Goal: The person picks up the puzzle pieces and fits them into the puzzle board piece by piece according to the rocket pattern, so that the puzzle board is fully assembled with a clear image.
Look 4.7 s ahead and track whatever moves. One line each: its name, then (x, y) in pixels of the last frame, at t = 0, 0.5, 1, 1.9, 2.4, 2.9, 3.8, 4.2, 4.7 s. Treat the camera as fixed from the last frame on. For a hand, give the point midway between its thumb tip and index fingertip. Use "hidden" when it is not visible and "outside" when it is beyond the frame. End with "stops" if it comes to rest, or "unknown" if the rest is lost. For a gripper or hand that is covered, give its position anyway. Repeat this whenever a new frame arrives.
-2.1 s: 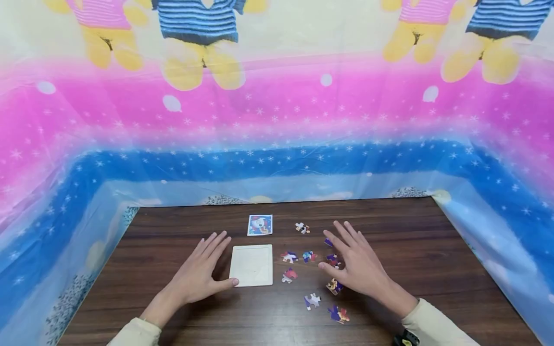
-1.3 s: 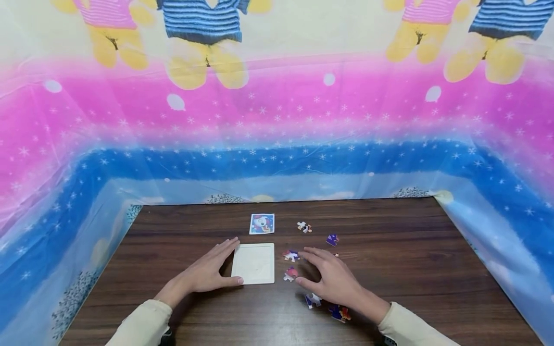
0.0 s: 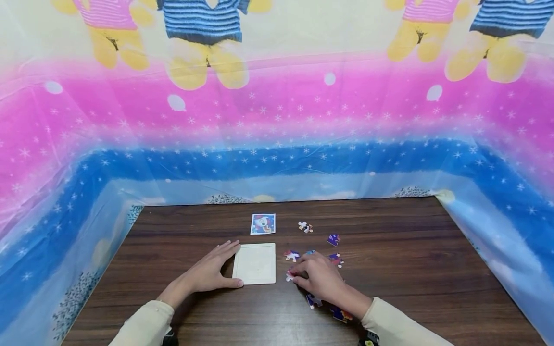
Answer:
pink-red corner puzzle piece: (292, 275) (292, 275) (293, 274) (269, 250) (253, 250) (249, 252) (243, 252) stops
right hand: (285, 271) (286, 270) (287, 270) (265, 247) (251, 247) (247, 249) (244, 244) (259, 235) (281, 236)

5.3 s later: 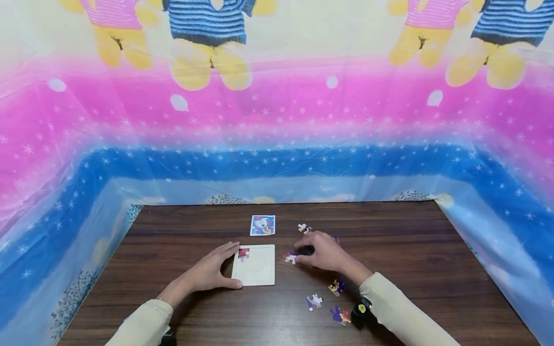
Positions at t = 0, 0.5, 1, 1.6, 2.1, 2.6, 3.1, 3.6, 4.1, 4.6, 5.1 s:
pink, white and navy puzzle piece: (291, 258) (292, 257) (291, 257) (291, 256) (281, 251) (262, 252) (254, 252) stops
right hand: (289, 249) (287, 254) (287, 254) (286, 252) (277, 247) (260, 249) (253, 247) stops

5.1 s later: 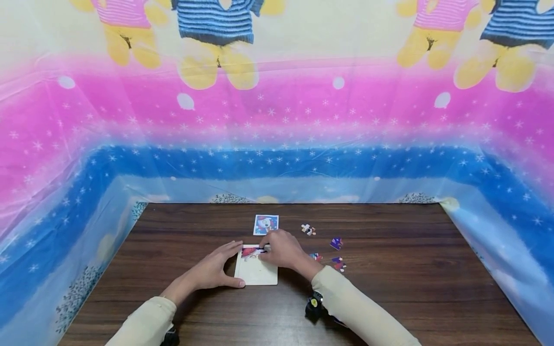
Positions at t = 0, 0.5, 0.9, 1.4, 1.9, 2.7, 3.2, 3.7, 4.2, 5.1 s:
right hand: (255, 248) (254, 247) (254, 246) (254, 246) (256, 244) (320, 233) (333, 234) (333, 235) (331, 242) (329, 238)

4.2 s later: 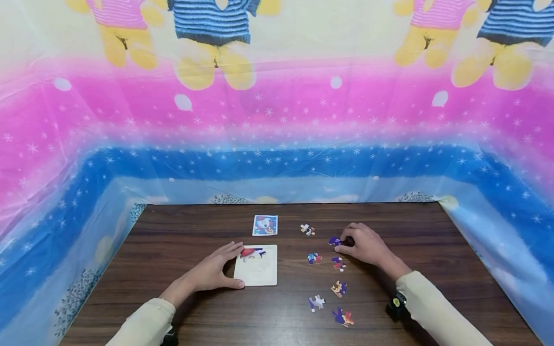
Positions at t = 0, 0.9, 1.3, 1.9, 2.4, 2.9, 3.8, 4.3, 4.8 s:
dark purple corner puzzle piece: (335, 242) (334, 243) (334, 243) (310, 238) (281, 247) (270, 251) stops
right hand: (330, 242) (329, 238) (329, 238) (305, 235) (277, 242) (267, 246) (264, 248) (263, 249) (276, 237)

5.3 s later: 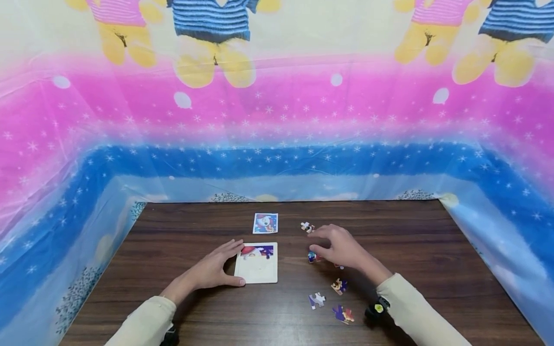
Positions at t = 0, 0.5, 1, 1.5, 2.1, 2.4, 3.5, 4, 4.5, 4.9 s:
lavender and white puzzle piece: (317, 300) (317, 300) (317, 300) (316, 300) (315, 297) (315, 298) (282, 267) (263, 263) (249, 261) (246, 260)
right hand: (302, 238) (312, 259) (310, 287) (308, 292) (308, 292) (309, 292) (278, 264) (259, 260) (248, 257) (245, 257)

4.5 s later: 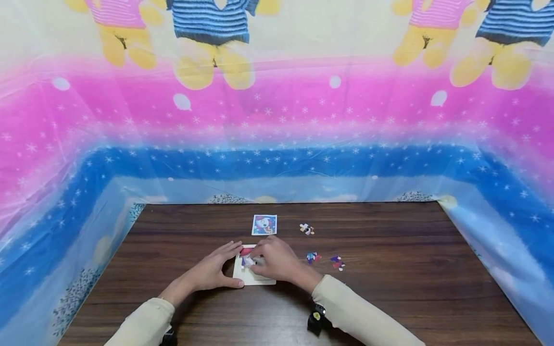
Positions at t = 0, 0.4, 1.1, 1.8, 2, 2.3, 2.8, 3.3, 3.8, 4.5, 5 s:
right hand: (247, 259) (243, 259) (242, 257) (243, 258) (246, 251) (260, 242) (289, 223) (300, 221) stops

